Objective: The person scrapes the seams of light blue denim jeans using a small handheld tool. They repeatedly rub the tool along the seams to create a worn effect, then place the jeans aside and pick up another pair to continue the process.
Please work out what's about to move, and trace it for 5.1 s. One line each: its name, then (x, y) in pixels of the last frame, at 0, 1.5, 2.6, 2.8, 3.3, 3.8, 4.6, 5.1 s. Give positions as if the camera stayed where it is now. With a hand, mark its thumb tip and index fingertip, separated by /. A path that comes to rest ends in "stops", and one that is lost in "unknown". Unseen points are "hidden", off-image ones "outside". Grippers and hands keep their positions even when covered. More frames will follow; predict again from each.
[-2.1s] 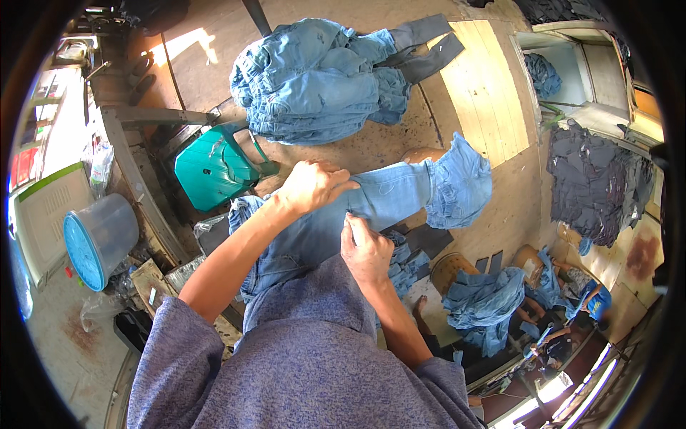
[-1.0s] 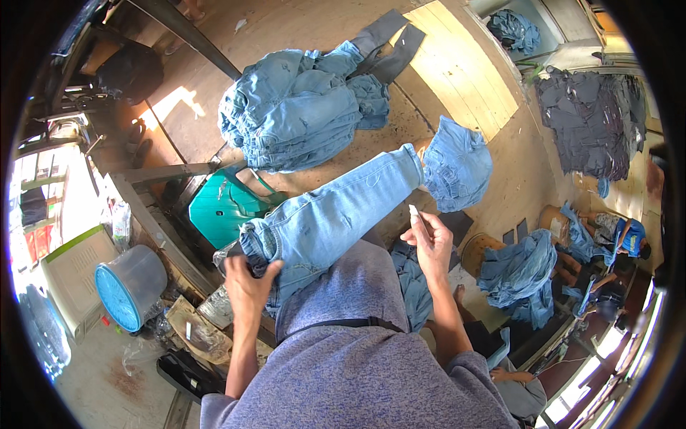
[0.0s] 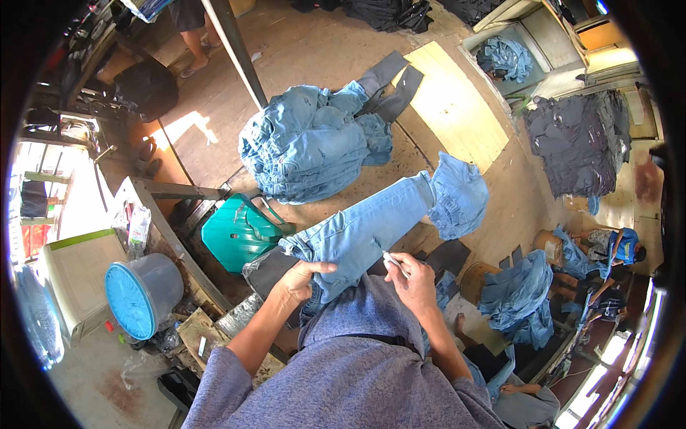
small white scraping tool: (392, 261) (358, 264) (356, 247) (351, 252) (350, 242) (347, 242) (399, 206) (381, 224)
left hand: (332, 269)/(340, 255) (333, 272)/(339, 263) (337, 271)/(341, 258) (337, 271)/(341, 255) (332, 270)/(335, 253) (327, 269)/(330, 251) (358, 268)/(348, 263) (364, 252)/(350, 253)
right hand: (388, 263)/(389, 258) (356, 265)/(359, 262) (354, 248)/(363, 247) (351, 250)/(361, 253) (349, 243)/(356, 241) (348, 249)/(353, 238) (398, 207)/(396, 214) (372, 240)/(379, 223)

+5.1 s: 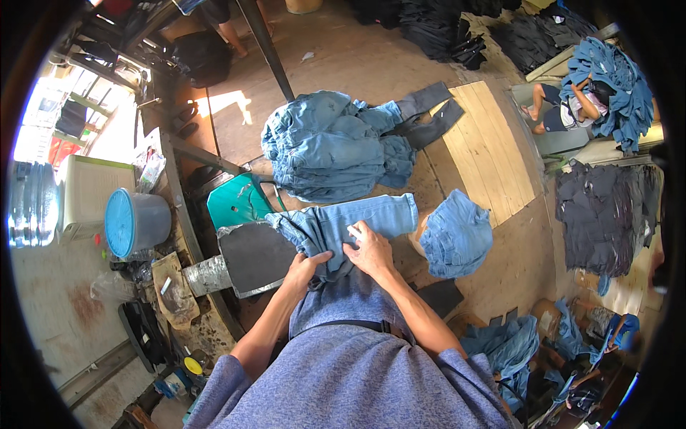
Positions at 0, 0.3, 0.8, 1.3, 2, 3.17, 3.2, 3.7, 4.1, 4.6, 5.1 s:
small white scraping tool: (355, 232) (363, 231) (360, 241) (359, 240) (351, 239) (361, 242) (361, 242) (355, 246) (354, 246) (419, 216) (458, 212)
light blue jeans: (338, 228) (338, 228) (337, 229) (338, 228) (336, 228) (343, 227) (342, 227) (340, 227) (343, 225) (332, 232) (403, 202)
left hand: (329, 252)/(321, 252) (335, 253)/(329, 244) (332, 253)/(329, 247) (333, 252)/(328, 244) (330, 251)/(328, 243) (341, 252)/(339, 247) (341, 252)/(339, 247) (328, 261)/(334, 250) (328, 260)/(335, 248) (274, 291)/(273, 288) (379, 202)/(381, 199)
right hand: (341, 244)/(353, 230) (348, 245)/(361, 230) (346, 251)/(349, 253) (347, 253)/(350, 254) (342, 251)/(346, 249) (351, 241)/(359, 249) (352, 241)/(359, 249) (353, 247)/(361, 250) (353, 243)/(361, 244) (403, 212)/(405, 213) (454, 201)/(456, 218)

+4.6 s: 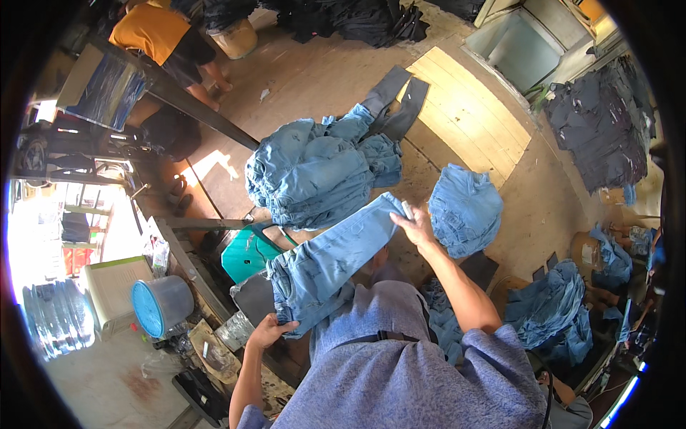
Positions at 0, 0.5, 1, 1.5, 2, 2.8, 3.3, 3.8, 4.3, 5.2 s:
small white scraping tool: (408, 211) (439, 196) (378, 290) (380, 264) (343, 279) (330, 282) (322, 269) (324, 271) (327, 271) (333, 273)
light blue jeans: (330, 257) (382, 207) (344, 249) (316, 272) (321, 272) (323, 264) stops
left hand: (297, 326)/(296, 324) (361, 216)/(364, 210) (330, 292)/(333, 281) (259, 312)/(248, 301) (335, 235)/(312, 243) (323, 218)/(315, 211) stops
right hand: (391, 214)/(394, 214) (431, 187)/(441, 202) (363, 300)/(374, 296) (372, 264)/(378, 268) (337, 278)/(338, 270) (333, 285)/(327, 280) (325, 274)/(323, 272) (327, 275)/(325, 272) (331, 277)/(329, 274) (335, 276)/(335, 274)

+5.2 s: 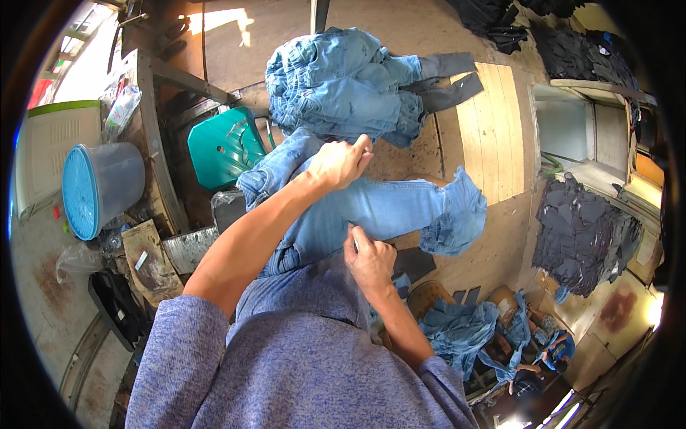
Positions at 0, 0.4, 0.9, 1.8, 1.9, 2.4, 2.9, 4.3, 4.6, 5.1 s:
small white scraping tool: (352, 230) (346, 222) (350, 248) (412, 248) (413, 247) (373, 230) (372, 231) (374, 235) (376, 238) (367, 244)
light blue jeans: (343, 212) (344, 207) (342, 214) (324, 204) (325, 200) (338, 186) (334, 181) (336, 180) (339, 179) (341, 182)
left hand: (368, 157)/(363, 149) (368, 156)/(363, 148) (368, 156)/(363, 148) (300, 270)/(285, 255) (307, 263)/(297, 243) (340, 246)/(330, 232) (335, 250)/(327, 238) (340, 243)/(339, 236) (334, 254)/(334, 237) (334, 259)/(339, 241)
right hand: (353, 235)/(354, 233) (343, 221)/(343, 218) (348, 244)/(348, 241) (411, 250)/(412, 244) (410, 248)/(410, 242) (357, 226)/(365, 241) (360, 228)/(366, 232) (359, 232)/(365, 236) (375, 239)/(378, 240) (363, 246)/(373, 246)

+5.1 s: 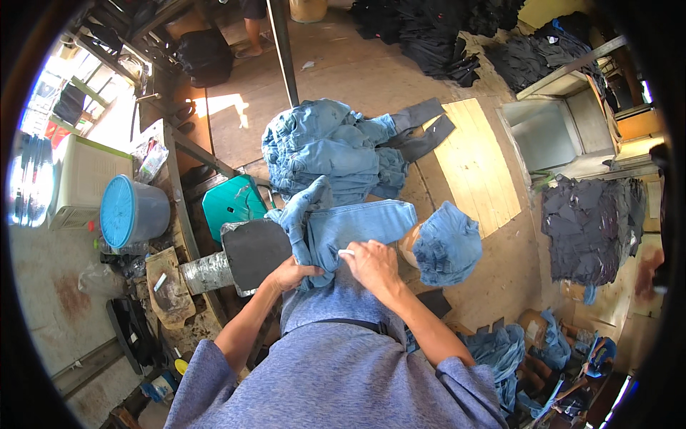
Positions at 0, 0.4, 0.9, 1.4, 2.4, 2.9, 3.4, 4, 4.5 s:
small white scraping tool: (346, 253) (386, 215) (419, 211) (548, 215) hidden hidden (499, 209) (399, 259) (371, 283)
light blue jeans: (334, 230) (333, 233) (321, 238) (449, 200) (322, 154) stops
light blue jeans: (447, 245) (447, 245) (447, 245) (447, 245) (448, 242) (458, 241) (480, 188) (384, 200) (377, 234)
left hand: (322, 272)/(326, 260) (315, 268)/(315, 254) (280, 247)/(285, 250) (429, 171)/(431, 175) (276, 232)/(263, 215) (310, 215)/(297, 197) (496, 186)/(489, 201) (363, 185)/(378, 187) (370, 215)/(377, 224)
right hand: (342, 255)/(352, 255) (384, 218)/(389, 225) (406, 208)/(417, 217) (532, 205)/(535, 209) (426, 255)/(434, 248) (454, 245)/(463, 243) (489, 204)/(497, 208) (388, 252)/(396, 252) (360, 279)/(367, 275)

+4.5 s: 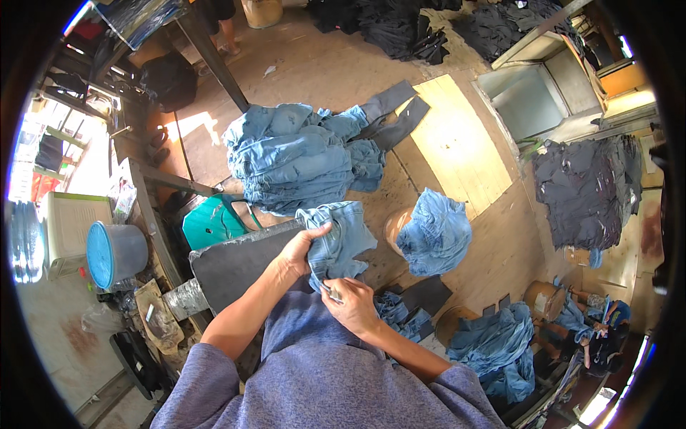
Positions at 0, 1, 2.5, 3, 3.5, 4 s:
small white scraping tool: (334, 294) (269, 241) (328, 219) (242, 261) (242, 258) (247, 264)
light blue jeans: (337, 241) (281, 257) (266, 261) (267, 256) (261, 251) (260, 250)
left hand: (327, 222)/(339, 229) (215, 268)/(221, 260) (246, 248)/(238, 240) (244, 248)/(240, 238) (248, 248)/(250, 235) (249, 247)/(249, 234)
right hand: (323, 290)/(328, 286) (254, 255)/(268, 252) (327, 223)/(331, 220) (245, 266)/(242, 256) (241, 261)/(241, 255) (246, 263)/(246, 259)

